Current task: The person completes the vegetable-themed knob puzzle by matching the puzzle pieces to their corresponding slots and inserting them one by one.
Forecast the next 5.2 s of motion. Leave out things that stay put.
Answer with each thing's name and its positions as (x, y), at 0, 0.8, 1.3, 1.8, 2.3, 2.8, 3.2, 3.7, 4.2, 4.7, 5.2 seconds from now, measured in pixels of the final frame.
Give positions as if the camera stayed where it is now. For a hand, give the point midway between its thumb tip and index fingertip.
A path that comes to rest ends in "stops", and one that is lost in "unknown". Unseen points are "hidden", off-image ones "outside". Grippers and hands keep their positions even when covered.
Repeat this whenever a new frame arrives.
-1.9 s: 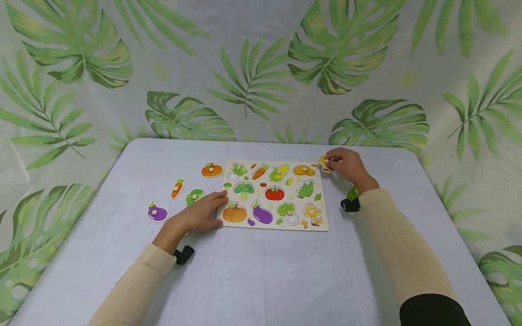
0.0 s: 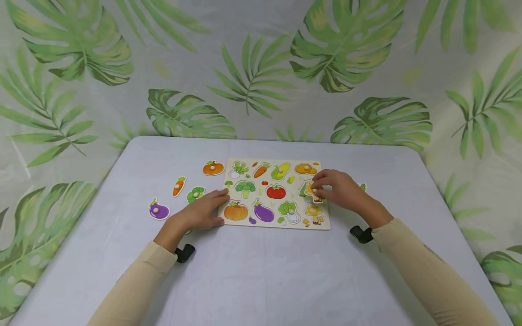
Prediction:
yellow mushroom puzzle piece: (315, 192) (315, 211) stops
right hand: (315, 192) (317, 213) (316, 213) (315, 214) (316, 214) (315, 213) (326, 206) (337, 195) (349, 187) (358, 188) (360, 190)

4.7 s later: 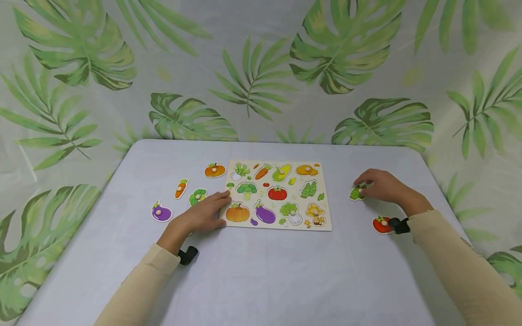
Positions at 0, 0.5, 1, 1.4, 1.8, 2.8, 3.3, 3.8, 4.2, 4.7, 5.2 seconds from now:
green pea pod puzzle piece: (358, 192) (358, 192) (357, 192) (356, 193) (352, 187) (341, 185) (328, 186) (313, 187) (309, 189) stops
right hand: (360, 188) (361, 191) (361, 193) (360, 191) (357, 186) (345, 183) (332, 183) (319, 184) (314, 187) stops

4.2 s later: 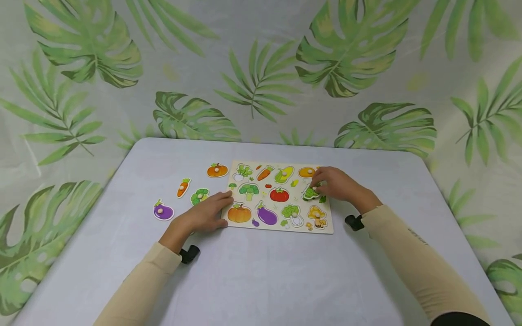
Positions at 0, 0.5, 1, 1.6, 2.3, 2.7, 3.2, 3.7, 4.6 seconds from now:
right hand: (316, 189) (313, 192) (313, 192) (313, 191) (312, 190) (322, 190) (347, 192) (375, 208) (385, 226)

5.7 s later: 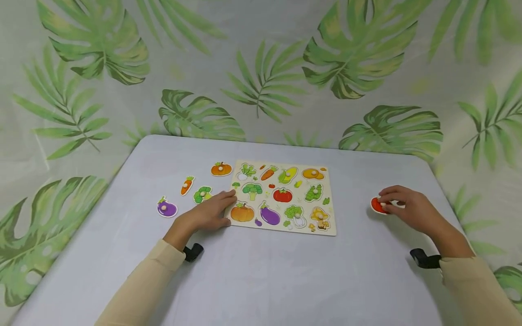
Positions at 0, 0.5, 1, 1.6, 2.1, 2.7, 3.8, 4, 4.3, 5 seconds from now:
red tomato puzzle piece: (381, 205) (371, 190) (349, 184) (319, 184) (295, 187) (284, 193) stops
right hand: (383, 206) (372, 191) (349, 184) (320, 184) (296, 187) (286, 192) (282, 194) stops

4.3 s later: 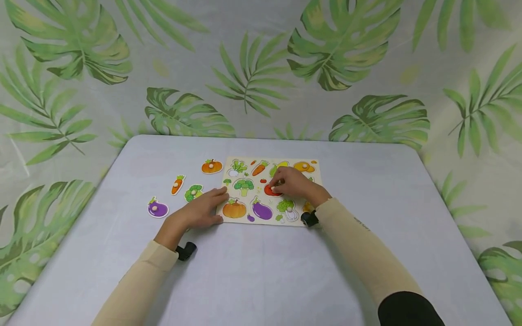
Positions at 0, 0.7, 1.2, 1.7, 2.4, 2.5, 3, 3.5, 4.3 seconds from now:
right hand: (274, 189) (274, 189) (300, 176) (314, 173) (318, 186) (319, 189) (321, 194) stops

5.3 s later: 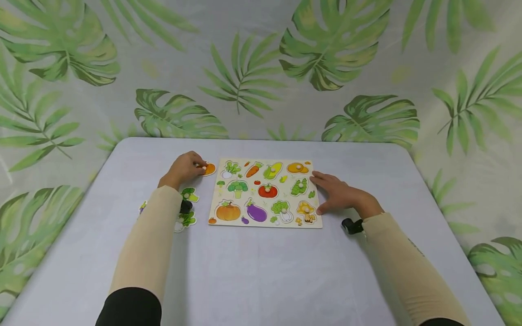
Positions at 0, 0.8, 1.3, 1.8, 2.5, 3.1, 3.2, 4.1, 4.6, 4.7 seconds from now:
orange pumpkin puzzle piece: (206, 168) (215, 163) (226, 178) (226, 197) (228, 210) stops
left hand: (210, 168) (218, 163) (229, 179) (230, 196) (233, 209) (234, 210) (234, 210) (222, 203) (171, 200) (165, 203)

